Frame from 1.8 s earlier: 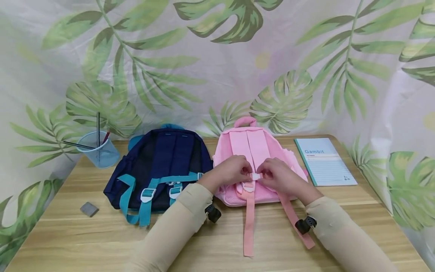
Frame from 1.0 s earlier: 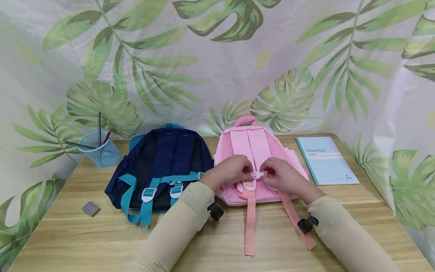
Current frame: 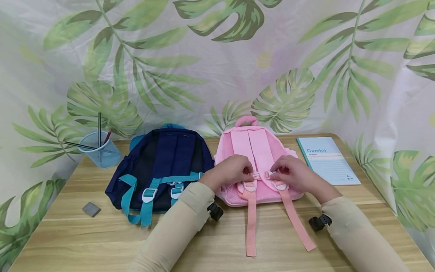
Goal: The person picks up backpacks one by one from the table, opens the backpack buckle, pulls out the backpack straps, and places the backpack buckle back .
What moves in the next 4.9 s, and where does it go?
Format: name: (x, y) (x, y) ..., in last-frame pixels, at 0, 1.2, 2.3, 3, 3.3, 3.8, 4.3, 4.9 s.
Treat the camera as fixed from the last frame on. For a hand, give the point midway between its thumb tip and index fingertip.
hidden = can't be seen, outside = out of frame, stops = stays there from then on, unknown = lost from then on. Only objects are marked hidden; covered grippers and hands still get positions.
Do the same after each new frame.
pink backpack chest strap with white buckle: (256, 175) (255, 168) (256, 163) (255, 159) stops
left hand: (244, 177) (244, 170) (245, 167) (244, 162) stops
right hand: (263, 174) (252, 175) (255, 160) (254, 161) (251, 158) stops

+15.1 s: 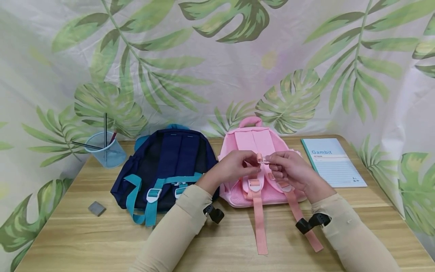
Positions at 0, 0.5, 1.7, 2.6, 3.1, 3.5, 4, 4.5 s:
left hand: (251, 167) (251, 169) (252, 158) (252, 158) (252, 160) (252, 169) stops

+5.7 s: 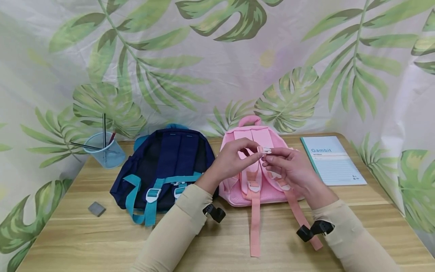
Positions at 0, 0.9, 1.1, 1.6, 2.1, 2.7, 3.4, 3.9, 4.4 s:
pink backpack chest strap with white buckle: (264, 151) (264, 151) (264, 151) (265, 151) (265, 151) (265, 152) (270, 157) (283, 166) (281, 171)
left hand: (253, 154) (252, 155) (253, 155) (250, 169) (250, 171) (249, 174) stops
right hand: (258, 154) (258, 151) (257, 151) (258, 151) (260, 150) (263, 148) (270, 150) (288, 159) (291, 168)

